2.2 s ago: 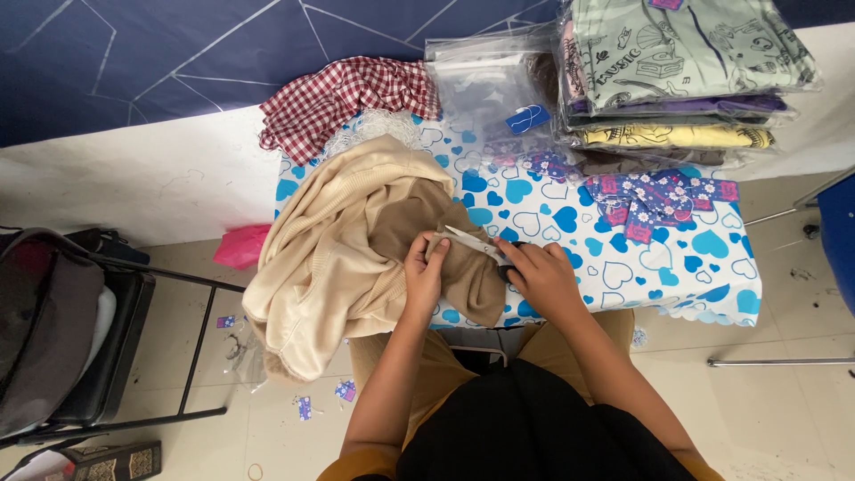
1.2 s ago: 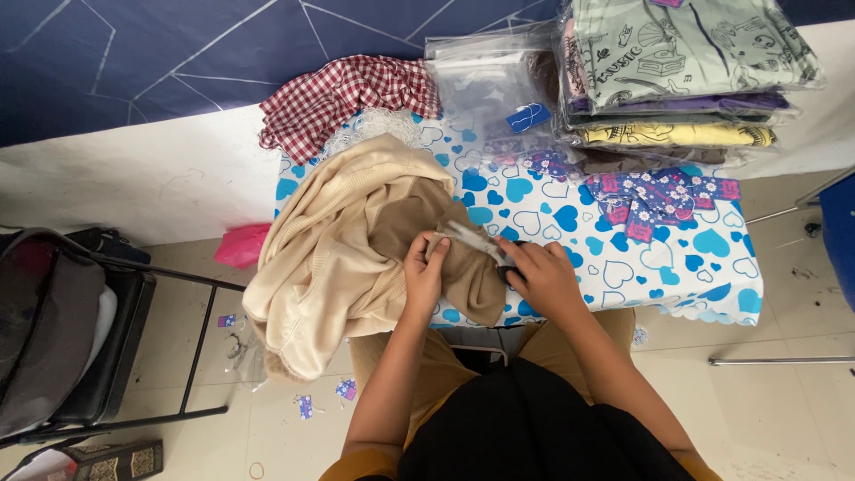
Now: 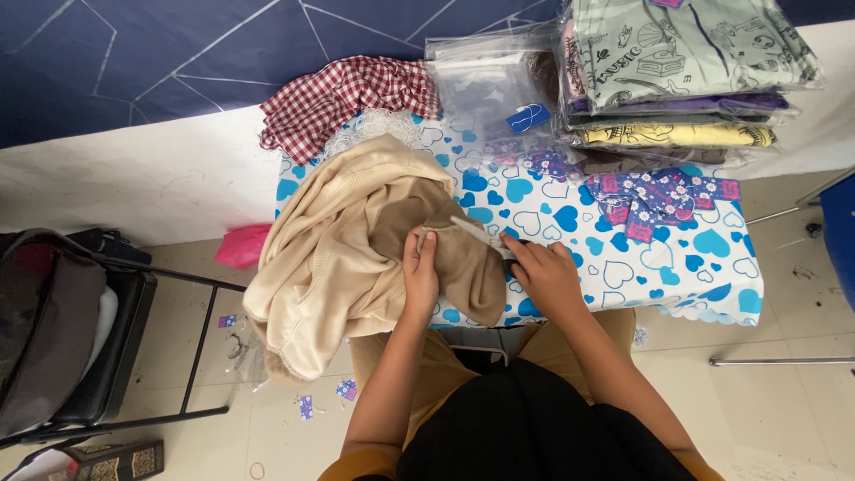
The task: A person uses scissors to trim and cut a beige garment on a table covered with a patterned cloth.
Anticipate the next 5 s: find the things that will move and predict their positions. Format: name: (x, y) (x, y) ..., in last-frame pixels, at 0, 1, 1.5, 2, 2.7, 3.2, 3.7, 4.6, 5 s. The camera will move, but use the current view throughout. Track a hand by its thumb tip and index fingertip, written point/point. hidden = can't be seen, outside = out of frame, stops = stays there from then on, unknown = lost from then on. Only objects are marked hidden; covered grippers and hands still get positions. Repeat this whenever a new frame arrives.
black-handled scissors: (493, 242) (496, 239) (496, 239) (500, 236) (509, 226) (505, 227) (517, 228) (493, 246) (487, 253)
left hand: (428, 233)/(435, 229) (422, 234)/(429, 229) (418, 235)/(425, 228) (417, 234)/(424, 228) (437, 241)/(431, 226) (442, 242)/(430, 226) (443, 243)/(443, 261) (448, 244)/(447, 229) (451, 243)/(436, 228)
right hand: (515, 260)/(503, 235) (516, 260)/(507, 233) (512, 262)/(506, 232) (514, 260)/(510, 229) (520, 257)/(519, 223) (520, 258)/(517, 224) (524, 254)/(526, 222) (507, 267)/(501, 236) (507, 270)/(494, 242)

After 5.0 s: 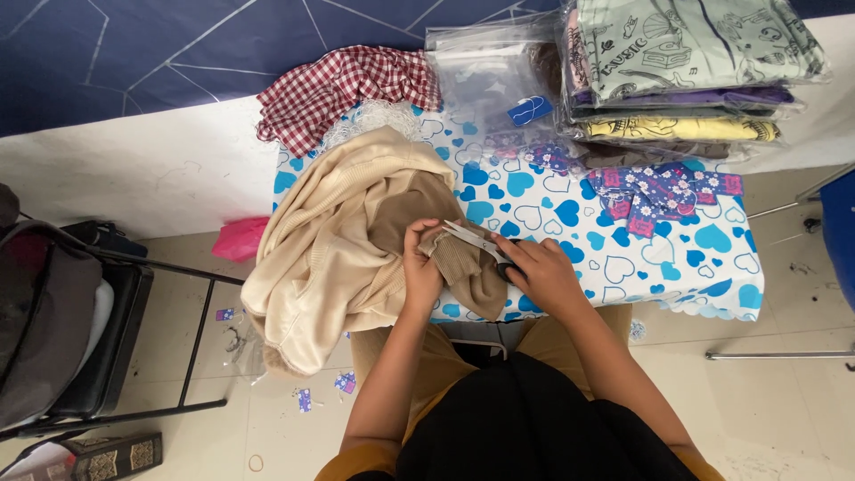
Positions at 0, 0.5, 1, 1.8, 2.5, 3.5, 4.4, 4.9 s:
beige and brown garment: (362, 243) (363, 242) (363, 244) (382, 236) (357, 235) (401, 228) (407, 230) (401, 224)
black-handled scissors: (488, 247) (492, 244) (561, 228) (589, 206) (414, 238) (567, 115) (483, 208) (466, 201)
left hand: (452, 237)/(436, 221) (447, 237)/(434, 223) (452, 240)/(444, 226) (383, 268)/(358, 232) (348, 291)/(317, 276) (346, 195)/(310, 145) (413, 140)/(420, 137) (392, 121)/(412, 140)
right hand: (508, 264)/(495, 236) (510, 267)/(500, 234) (558, 233)/(557, 208) (565, 228)/(570, 209) (414, 259)/(410, 224) (534, 142)/(546, 137) (479, 226)/(483, 186) (474, 234)/(480, 198)

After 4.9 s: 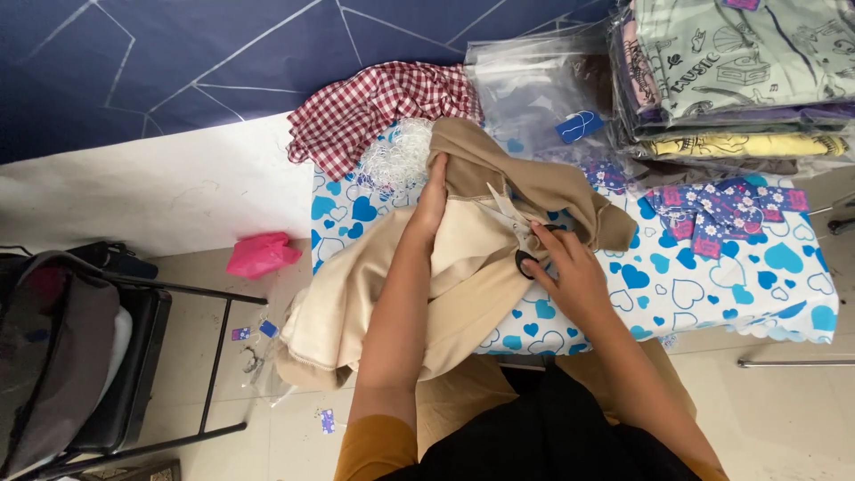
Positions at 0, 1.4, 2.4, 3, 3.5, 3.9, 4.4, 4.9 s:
black-handled scissors: (520, 226) (526, 233) (590, 250) (525, 237) (518, 236) (520, 235) (524, 233) (565, 231)
left hand: (450, 148)/(460, 163) (459, 151)/(466, 160) (455, 152)/(458, 161) (430, 146)/(449, 149) (421, 143)/(442, 144) (418, 139)/(439, 142) (432, 148)/(448, 151) (434, 145)/(451, 149)
right hand: (528, 261)/(535, 223) (542, 260)/(540, 231) (587, 255)/(613, 224) (531, 272)/(539, 231) (528, 270)/(529, 232) (529, 269)/(530, 231) (536, 260)/(533, 226) (558, 251)/(575, 215)

